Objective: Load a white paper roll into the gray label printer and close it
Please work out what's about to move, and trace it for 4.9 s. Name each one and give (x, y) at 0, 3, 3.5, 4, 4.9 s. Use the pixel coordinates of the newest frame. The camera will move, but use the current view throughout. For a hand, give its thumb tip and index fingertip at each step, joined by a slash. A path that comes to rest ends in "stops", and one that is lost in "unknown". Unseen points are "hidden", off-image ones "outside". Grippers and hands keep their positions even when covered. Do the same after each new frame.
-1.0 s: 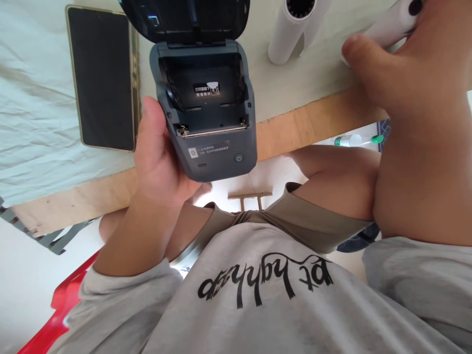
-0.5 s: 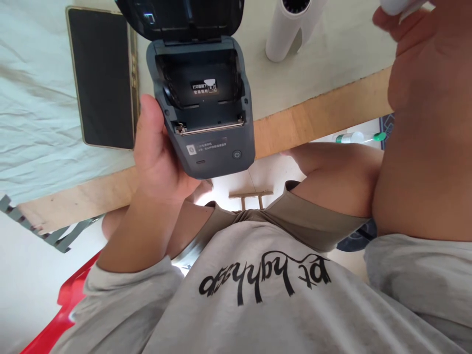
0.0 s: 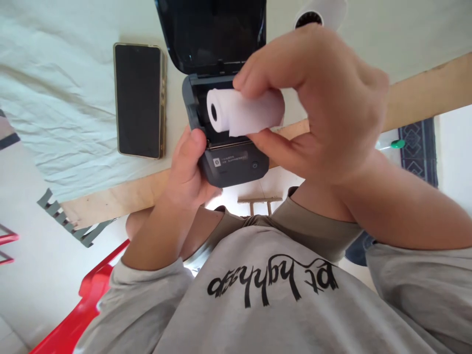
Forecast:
left hand: (194, 118)/(227, 116) (191, 133)/(204, 103) (161, 102)/(197, 104) (162, 99)/(212, 105) (186, 118)/(193, 146)
right hand: (261, 116)/(233, 96) (236, 145)/(216, 51) (229, 138)/(201, 58) (254, 189)/(232, 100) (241, 146)/(222, 45)

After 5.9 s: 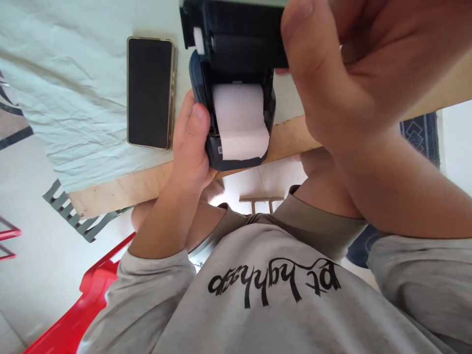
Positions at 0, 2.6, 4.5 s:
white paper roll with narrow core: (239, 108) outside outside
white paper roll with wide black core: (304, 46) (304, 46) (245, 84)
left hand: (189, 100)/(221, 91) (205, 95)/(229, 89) (191, 96)/(222, 93)

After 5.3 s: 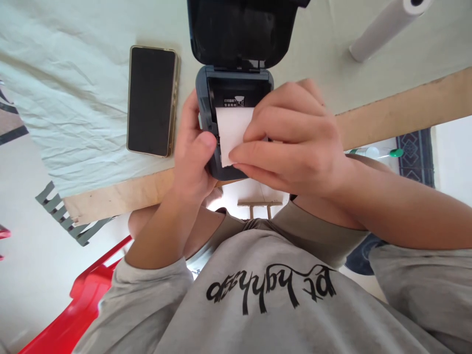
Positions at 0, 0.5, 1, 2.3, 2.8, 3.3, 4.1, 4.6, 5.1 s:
white paper roll with wide black core: (240, 128) (244, 134) hidden hidden hidden (240, 125) (246, 128) hidden (320, 67)
left hand: (195, 129)/(216, 91) (237, 146)/(215, 84) (236, 149)/(209, 81) (197, 112)/(224, 121) (202, 114)/(207, 146) (199, 113)/(220, 109) (210, 116)/(234, 117) (201, 104)/(224, 122) (196, 102)/(230, 115)
right hand: (237, 155)/(237, 157) (331, 45)/(273, 48) (290, 91)/(271, 49) (257, 131)/(227, 101) (257, 155)/(228, 67) unknown

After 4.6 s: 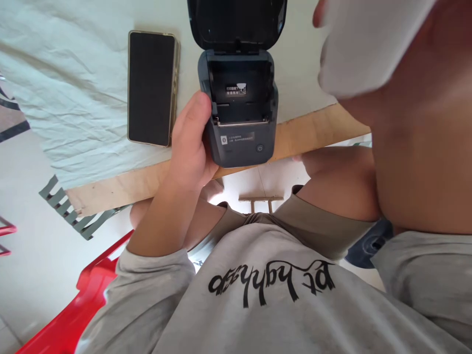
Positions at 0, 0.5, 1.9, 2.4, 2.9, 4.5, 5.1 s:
white paper roll with narrow core: hidden hidden hidden (383, 3) (249, 75) hidden hidden
white paper roll with wide black core: hidden (324, 45) (304, 52) stops
left hand: (201, 85)/(225, 106) (195, 83)/(230, 98) (183, 80)/(227, 104) (197, 88)/(226, 94) (204, 89)/(225, 94) (238, 145)/(212, 77) (219, 125)/(222, 89)

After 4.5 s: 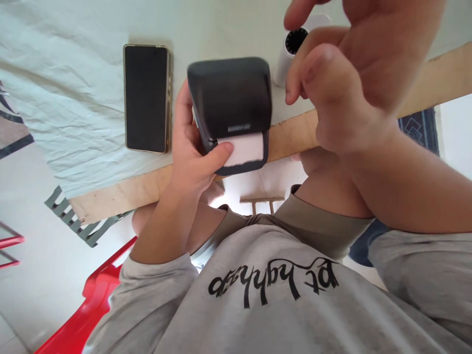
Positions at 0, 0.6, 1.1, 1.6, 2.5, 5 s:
gray label printer: (232, 114) (227, 114) (228, 109) (222, 111) hidden (233, 115)
left hand: (232, 149)/(203, 85) (211, 131)/(214, 96) (179, 103)/(214, 79) (186, 117)/(201, 113) unknown

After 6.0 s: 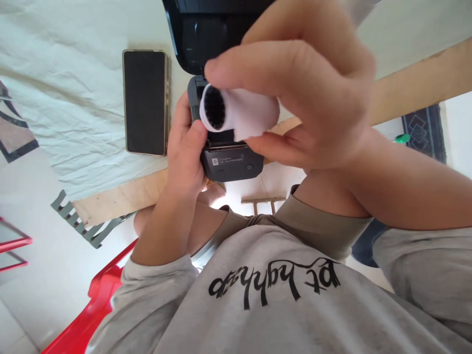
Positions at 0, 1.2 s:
left hand: (192, 129)/(205, 83) (229, 166)/(188, 77)
right hand: (266, 102)/(194, 69) (272, 78)/(254, 65)

